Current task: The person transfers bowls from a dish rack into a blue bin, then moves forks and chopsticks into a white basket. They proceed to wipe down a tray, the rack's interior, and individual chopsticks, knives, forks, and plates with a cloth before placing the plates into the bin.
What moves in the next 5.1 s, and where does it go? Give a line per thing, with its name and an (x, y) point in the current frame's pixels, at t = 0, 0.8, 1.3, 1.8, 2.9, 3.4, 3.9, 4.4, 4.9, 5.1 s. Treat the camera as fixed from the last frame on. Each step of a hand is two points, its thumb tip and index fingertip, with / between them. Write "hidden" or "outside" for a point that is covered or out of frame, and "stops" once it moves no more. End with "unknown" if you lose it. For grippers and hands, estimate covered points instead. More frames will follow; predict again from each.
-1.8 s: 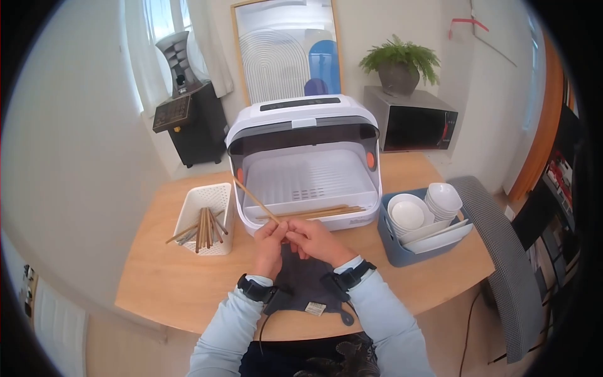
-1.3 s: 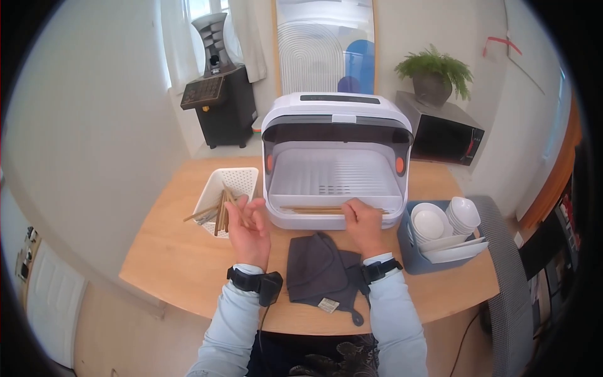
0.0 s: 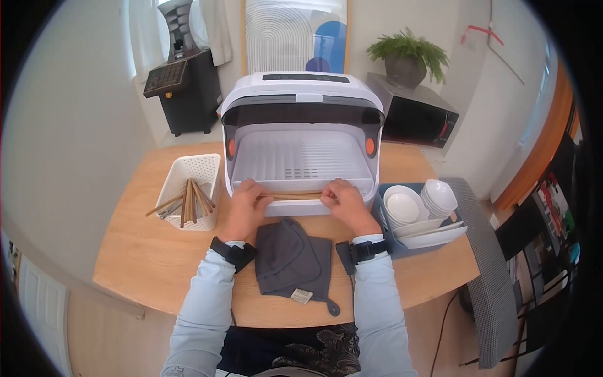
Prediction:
wooden chopstick: (296, 194) (287, 162) (229, 220) hidden hidden hidden hidden hidden hidden hidden
wooden chopstick: hidden hidden hidden hidden (301, 194) (276, 188) (180, 203) hidden hidden hidden
left hand: (269, 200)/(266, 195) (293, 204)/(299, 202) (231, 218)/(244, 222) (189, 196)/(213, 192) (275, 193)/(270, 193) (267, 180)/(280, 183) (183, 176)/(205, 170) (166, 173)/(196, 161) (266, 189)/(266, 188) (278, 201)/(274, 200)
right hand: (324, 198)/(328, 197) (296, 200)/(296, 200) (319, 193)/(324, 193) (323, 191)/(330, 196) (326, 197)/(328, 197) (313, 195)/(315, 190) (303, 200)/(307, 193) (321, 192)/(328, 195) stops

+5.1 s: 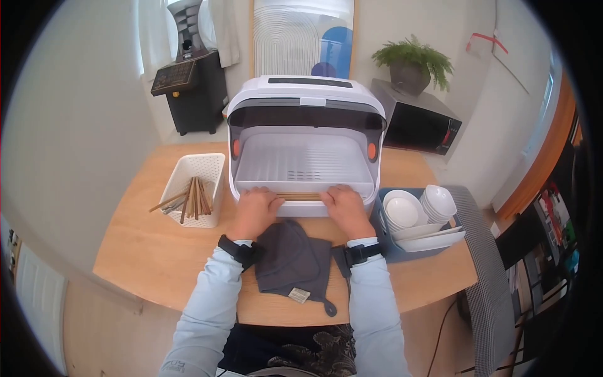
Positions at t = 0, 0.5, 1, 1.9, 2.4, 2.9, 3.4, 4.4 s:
wooden chopstick: hidden (298, 196) (289, 174) (184, 205) hidden hidden hidden hidden
wooden chopstick: hidden hidden hidden hidden hidden hidden (322, 198) (255, 176)
left hand: (279, 201)/(275, 200) (275, 198)/(273, 195) (259, 179)/(257, 172) (193, 179)/(191, 182) (265, 192)/(262, 186) (300, 204)/(298, 200) (299, 200)/(293, 196) (268, 177)/(278, 188)
right hand: (323, 195)/(329, 199) (323, 202)/(329, 201) (323, 193)/(323, 191) (324, 193)/(329, 197) (326, 193)/(332, 196) (327, 193)/(332, 199) (333, 196)/(336, 200) (292, 206)/(292, 203)

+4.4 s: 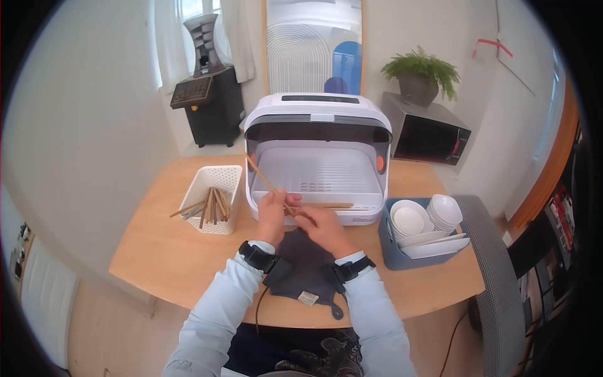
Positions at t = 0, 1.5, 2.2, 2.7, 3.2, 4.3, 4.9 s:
wooden chopstick: (269, 186) (192, 185) stops
wooden chopstick: hidden (297, 206) (297, 206) (317, 206) hidden (218, 169) hidden
left hand: (282, 187)/(291, 198) (222, 215)/(224, 211) (221, 202)/(221, 197) (296, 207)/(291, 207) (300, 210)/(294, 208) (210, 204)/(212, 183) (249, 194)/(249, 190)

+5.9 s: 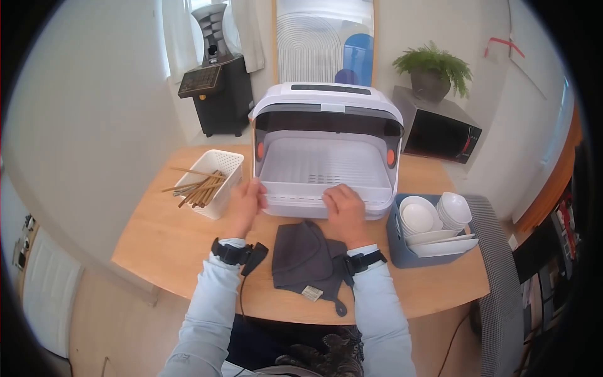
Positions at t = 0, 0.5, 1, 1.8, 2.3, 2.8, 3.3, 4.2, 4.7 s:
wooden chopstick: hidden hidden (315, 200) (267, 203) hidden hidden hidden hidden hidden
wooden chopstick: hidden hidden hidden hidden hidden (315, 187) (273, 192) hidden hidden
left hand: (257, 182)/(262, 193) (200, 182)/(200, 176) (291, 201)/(290, 198) (262, 187)/(271, 193) (182, 177)/(210, 166) (276, 186)/(281, 191) (277, 187)/(287, 193) (204, 170)/(218, 166) (309, 190)/(318, 197)
right hand: (326, 198)/(329, 197) (331, 200)/(340, 206) (335, 200)/(340, 203) (309, 208)/(312, 205) (336, 200)/(343, 205) (343, 195)/(346, 194) (314, 206)/(314, 201) (339, 201)/(346, 202) (319, 201)/(319, 195)

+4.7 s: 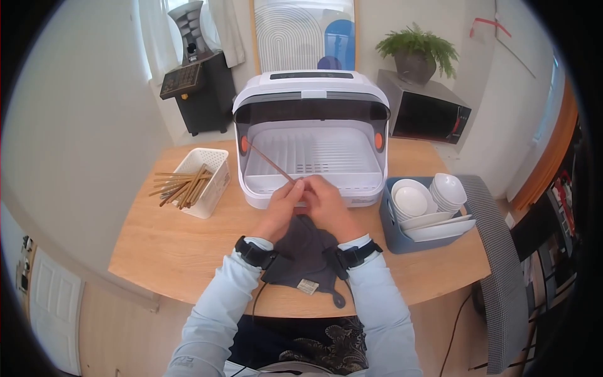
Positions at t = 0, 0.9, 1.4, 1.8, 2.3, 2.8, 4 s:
left hand: (295, 181)/(305, 187) (203, 174)/(197, 170) (298, 201)/(295, 193) (292, 202)/(275, 195) (288, 199)/(272, 193) (208, 187)/(208, 182) (252, 176)/(244, 163)
right hand: (306, 191)/(306, 185) (326, 188)/(334, 192) (320, 190)/(329, 192) (336, 181)/(345, 192) stops

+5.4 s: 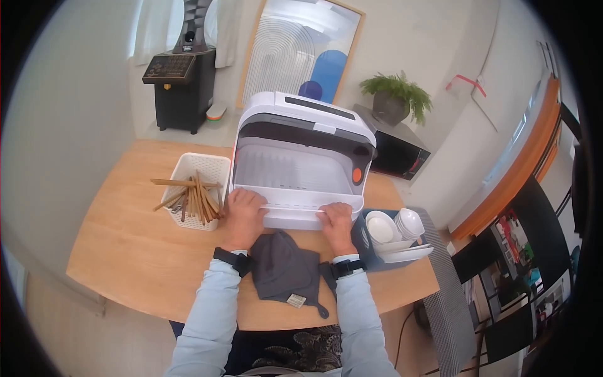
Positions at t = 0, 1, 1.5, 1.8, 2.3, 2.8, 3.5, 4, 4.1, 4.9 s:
long white slotted tray: (296, 202) (311, 201) (311, 199) (312, 197) (294, 180) (303, 187) (326, 202) (305, 202) (299, 201) (276, 272)
dark gray cloth: (285, 270) (285, 270) (285, 270) (285, 270) (283, 271) (310, 238) (306, 252) (327, 238) (330, 235) (324, 237)
left hand: (267, 210)/(262, 201) (247, 196)/(246, 189) (250, 191)/(250, 184) (261, 197)/(255, 185) (257, 193)/(246, 182) (269, 200)/(257, 187) (295, 214)/(285, 205) (260, 204)/(250, 197) (246, 202)/(238, 194) (248, 206)/(251, 199)
right hand: (320, 214)/(322, 211) (348, 214)/(359, 207) (355, 212)/(363, 208) (353, 210)/(358, 203) (292, 257)/(293, 242) (326, 227)/(329, 216) (311, 230)/(315, 219) (343, 214)/(350, 209) (348, 213)/(353, 208) (341, 218)/(339, 204)

